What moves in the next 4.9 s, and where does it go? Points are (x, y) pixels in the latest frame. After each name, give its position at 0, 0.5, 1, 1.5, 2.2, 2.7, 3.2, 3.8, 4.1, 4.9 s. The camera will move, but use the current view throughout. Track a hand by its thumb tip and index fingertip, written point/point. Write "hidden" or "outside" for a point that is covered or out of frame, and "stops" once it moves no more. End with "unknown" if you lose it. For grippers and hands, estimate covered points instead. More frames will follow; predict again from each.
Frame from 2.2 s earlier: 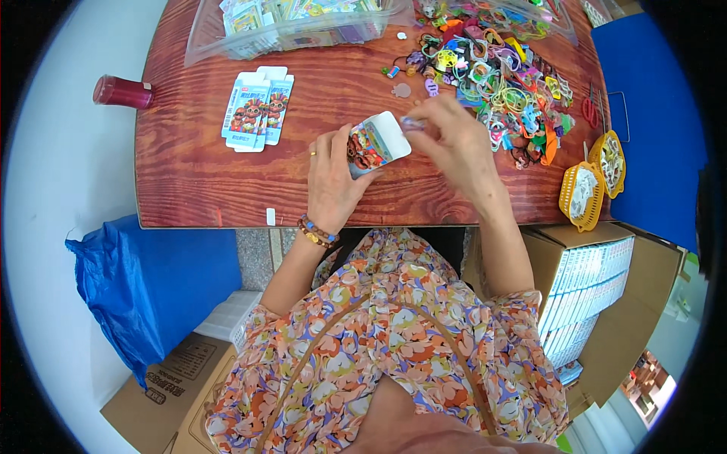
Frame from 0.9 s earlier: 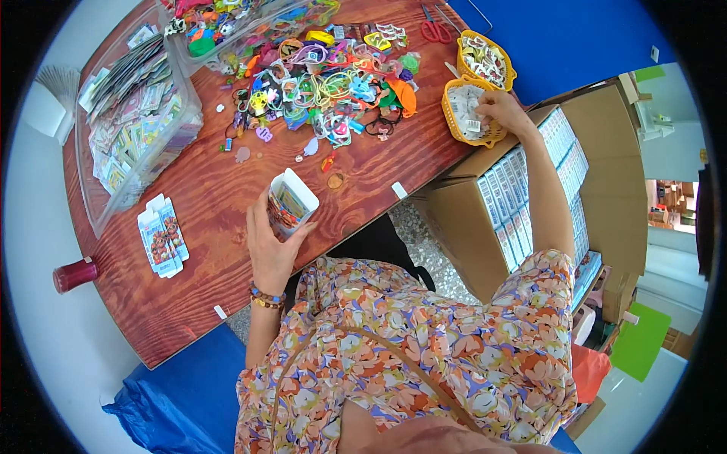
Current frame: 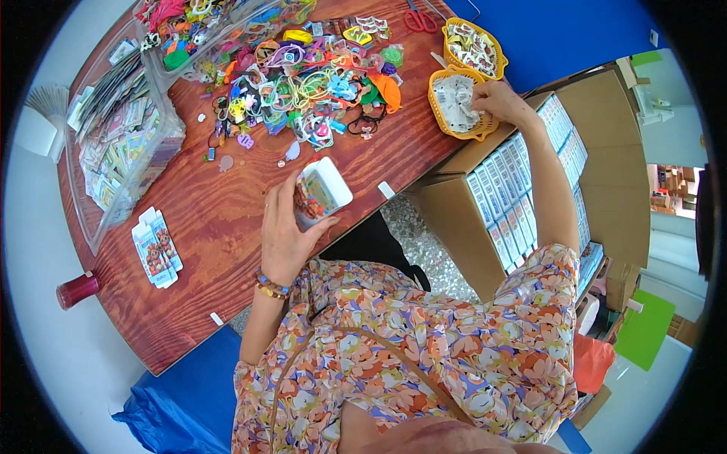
small blue cartoon carton: (319, 192) (337, 177) (350, 158) (331, 159) (286, 179) (149, 262) (172, 384) (180, 320) (181, 322) (188, 356)
small white sachet: (468, 101) (467, 98) (396, 125) (350, 151) hidden hidden hidden hidden hidden hidden
left hand: (334, 219)/(296, 172) (350, 206)/(314, 159) (355, 188)/(319, 145) (342, 185)/(303, 144) (310, 199)/(263, 170) (163, 256)/(139, 268) (168, 369)/(174, 385) (199, 311)/(166, 335) (201, 310)/(169, 333) (195, 341)/(187, 365)
right hand: (473, 106)/(480, 108) (472, 93)/(478, 100) (408, 120)/(416, 125) (344, 142)/(355, 144) (480, 63)/(484, 62) (268, 50)/(271, 48) (261, 30)/(254, 38) (168, 330)/(164, 332) (181, 327)/(174, 329) (258, 430)/outside

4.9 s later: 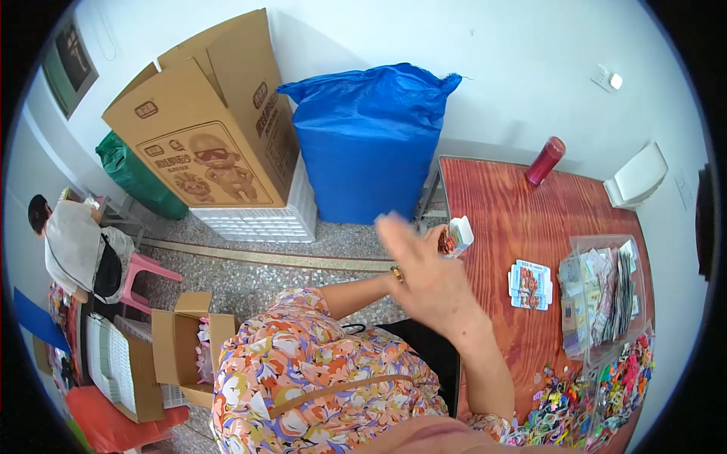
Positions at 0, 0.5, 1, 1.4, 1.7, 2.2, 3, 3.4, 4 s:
small blue cartoon carton: (454, 238) (461, 237) (527, 333) (512, 368) (513, 376) (499, 386) (492, 394) (494, 395) (489, 432)
left hand: (462, 261)/(446, 225) (455, 245)/(445, 215) (516, 358)/(528, 315) (511, 368)/(529, 344) (504, 372)/(526, 356) (491, 382)/(509, 373) (487, 392)/(511, 372) (489, 391)/(511, 382) (484, 404)/(506, 403)
right hand: (392, 279)/(378, 228) (419, 276)/(418, 238) (510, 353)/(533, 352) (518, 378)/(530, 371) (519, 386)/(528, 378) (519, 394)/(523, 387) (508, 400)/(515, 391) (498, 405)/(515, 393) (490, 445)/(509, 441)

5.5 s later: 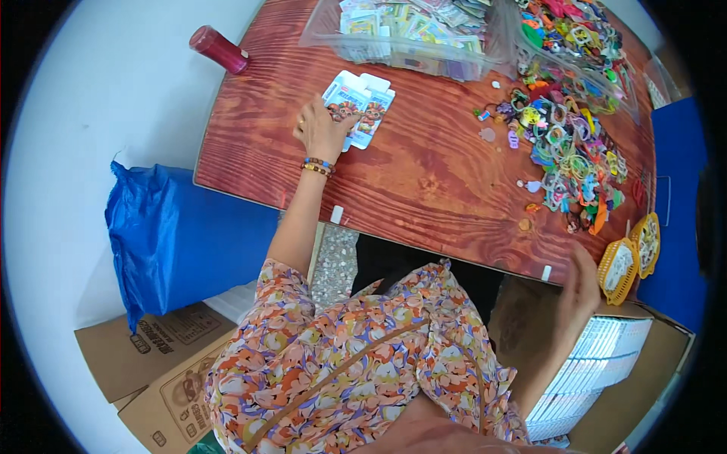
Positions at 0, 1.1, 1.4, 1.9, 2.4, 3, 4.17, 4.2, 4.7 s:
small blue cartoon carton: (344, 106) (442, 170) (443, 180) (453, 205) (452, 220) (454, 223) (448, 221) (448, 222) (430, 163)
left hand: (354, 117)/(316, 95) (438, 197)/(420, 153) (444, 195)/(427, 167) (437, 208)/(433, 168) (440, 225)/(443, 187) (445, 224)/(445, 184) (442, 222)/(447, 190) (441, 219)/(447, 186) (441, 185)/(407, 127)
right hand: (577, 269)/(579, 251) (460, 163)/(454, 152) (454, 183)/(463, 163) (467, 193)/(466, 182) (471, 211)/(472, 199) (477, 196)/(468, 187) (467, 209)/(459, 190) (466, 205)/(459, 187) (432, 161)/(418, 157)

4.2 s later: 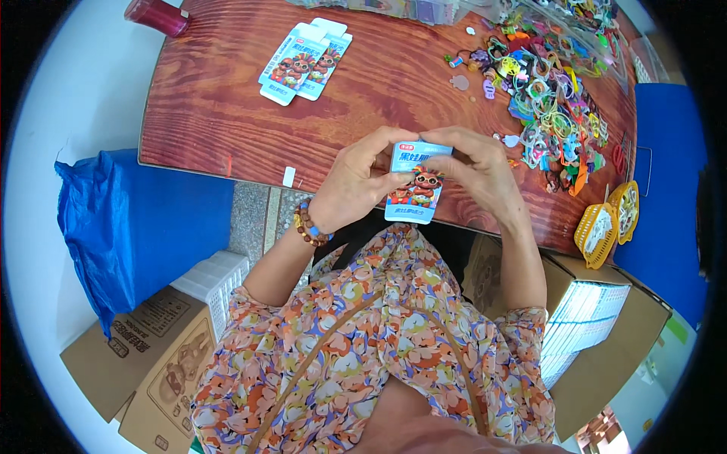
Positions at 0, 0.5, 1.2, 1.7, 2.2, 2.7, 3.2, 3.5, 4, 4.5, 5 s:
small blue cartoon carton: (417, 180) (396, 114) (350, 99) (384, 86) (419, 108) (433, 141) (433, 143) (431, 144) (427, 137) (451, 139) (453, 145)
cartoon trading card: hidden hidden outside (428, 62) (420, 107) (437, 140) (436, 139) (435, 141) (430, 133) (456, 137) hidden
purple toy packet: hidden hidden hidden hidden hidden (520, 107) (520, 107) (520, 107) (528, 132) (532, 153) (474, 140)
white plastic frame trinket: hidden hidden hidden hidden hidden hidden (523, 128) (500, 135) stops
left hand: (407, 176)/(413, 138) (406, 136)/(363, 71) (373, 133)/(334, 79) (398, 119)/(364, 63) (413, 139)/(390, 79) (435, 178)/(424, 111) (434, 176)/(426, 111) (431, 178)/(423, 113) (425, 170)/(417, 108) (440, 167)/(433, 113) (444, 171)/(446, 113)
right hand: (436, 159)/(427, 138) (395, 109)/(377, 105) outside (465, 41)/(468, 45) (516, 75)/(515, 52) (508, 144)/(514, 133) (513, 138)/(520, 127) (509, 134)/(517, 122) (531, 137)/(532, 143) (549, 167)/(548, 160) (479, 146)/(473, 134)

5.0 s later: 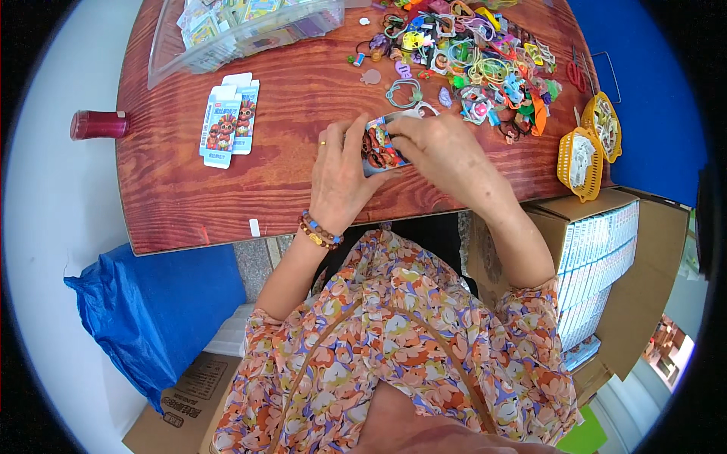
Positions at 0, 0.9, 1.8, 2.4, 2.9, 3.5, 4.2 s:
small blue cartoon carton: (385, 143) (368, 140) (399, 137) (402, 158) (417, 161) (469, 159) (456, 149)
pale green elastic bracelet: (403, 93) (402, 118) hidden hidden hidden hidden hidden
small white sachet: hidden hidden hidden hidden (580, 163) (514, 158) hidden
left hand: (389, 170)/(364, 117) (371, 169)/(338, 119) (394, 169)/(369, 115) (413, 190)/(390, 136) (423, 192)/(407, 136) (464, 190)/(453, 132) (456, 176)/(441, 120)
right hand: (404, 136)/(394, 126) (415, 103)/(419, 98) (452, 133)/(430, 104) (565, 163)/(571, 165) (580, 169)/(577, 162) (525, 152)/(519, 134) (486, 138)/(481, 123)

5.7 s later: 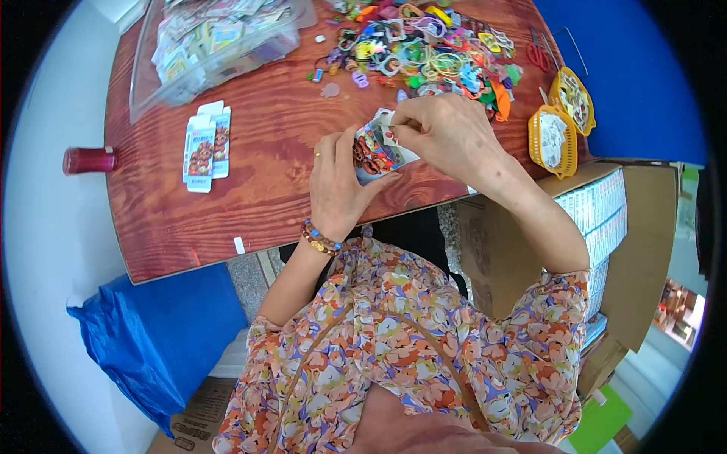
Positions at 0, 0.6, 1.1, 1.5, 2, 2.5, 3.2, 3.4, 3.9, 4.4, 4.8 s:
small blue cartoon carton: (381, 148) (342, 133) (345, 136) (354, 166) (351, 180) (353, 192) (352, 196) (353, 189) (374, 192) (620, 239) hidden
left hand: (390, 175)/(356, 127) (369, 155)/(318, 124) (353, 161)/(309, 129) (339, 179)/(326, 147) (344, 188)/(328, 157) (344, 197)/(320, 164) (344, 198)/(337, 166) (345, 195)/(338, 163) (365, 197)/(357, 158) (396, 203)/(397, 158) (366, 201)/(367, 161)
right hand: (402, 124)/(405, 124) (374, 153)/(371, 132) (355, 145)/(360, 121) (369, 155)/(362, 138) (365, 151)/(353, 138) (367, 164)/(352, 157) (370, 180)/(347, 168) (374, 176)/(354, 160) (401, 195)/(392, 142) (619, 252)/(623, 239) (590, 254)/(590, 249)

